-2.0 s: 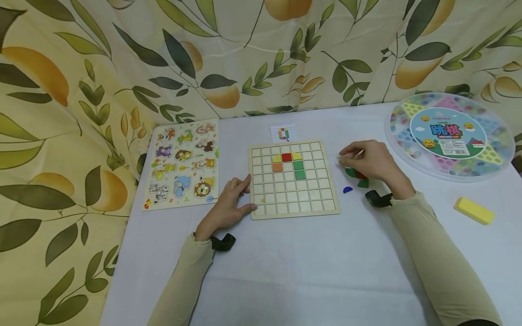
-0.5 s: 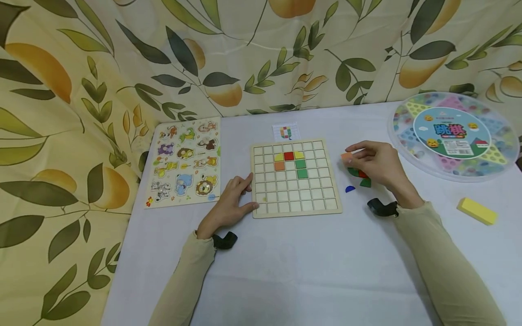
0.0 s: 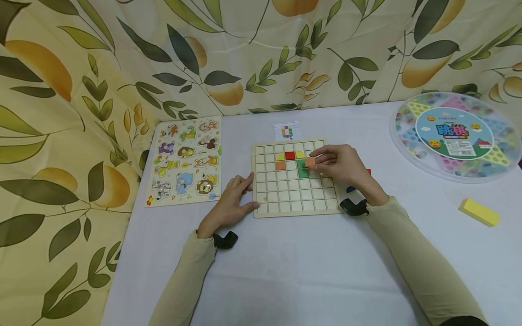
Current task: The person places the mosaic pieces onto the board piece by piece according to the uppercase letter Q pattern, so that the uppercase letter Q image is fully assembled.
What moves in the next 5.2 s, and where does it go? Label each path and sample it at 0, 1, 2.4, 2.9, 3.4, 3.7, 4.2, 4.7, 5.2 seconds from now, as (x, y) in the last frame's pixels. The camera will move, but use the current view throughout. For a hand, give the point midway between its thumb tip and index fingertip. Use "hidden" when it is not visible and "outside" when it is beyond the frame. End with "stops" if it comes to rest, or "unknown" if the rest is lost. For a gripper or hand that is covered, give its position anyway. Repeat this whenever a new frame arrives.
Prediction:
orange square tile: (310, 162) (282, 175) stops
green quarter-circle tile: (354, 172) (354, 172) hidden (355, 172) (354, 171) (352, 173) (346, 164) (317, 166) (295, 175)
right hand: (321, 163) (292, 176) (353, 165) (361, 175) (363, 174) (360, 175) (354, 165) (325, 167) (305, 179)

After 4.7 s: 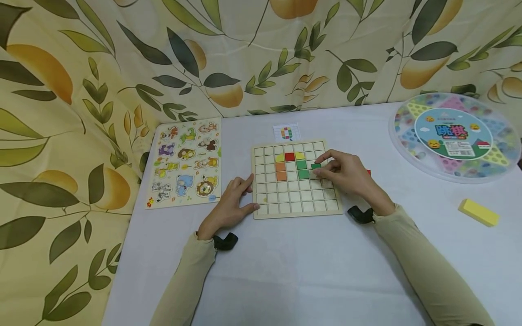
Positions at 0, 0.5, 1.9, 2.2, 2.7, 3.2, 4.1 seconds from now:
green quarter-circle tile: (316, 167) (294, 176) (282, 185) stops
red square tile: (369, 173) (369, 173) (369, 173) (369, 173) (367, 173) (365, 173) (356, 169)
right hand: (324, 168) (305, 180) (292, 187) (298, 186) (357, 171) (377, 172) (365, 163)

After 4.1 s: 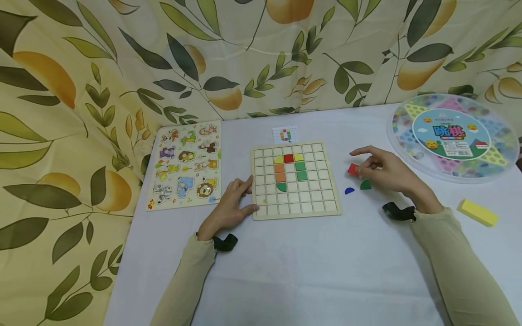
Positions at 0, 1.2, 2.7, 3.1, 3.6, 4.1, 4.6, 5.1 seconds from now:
red square tile: (354, 169) (295, 185) stops
green quarter-circle tile: (365, 185) (365, 185) (364, 184) (366, 184) (353, 170) (320, 174) (306, 184) (302, 185)
right hand: (363, 164) (306, 187) (368, 182) (373, 186) (357, 173) (327, 177) (317, 184) (313, 184)

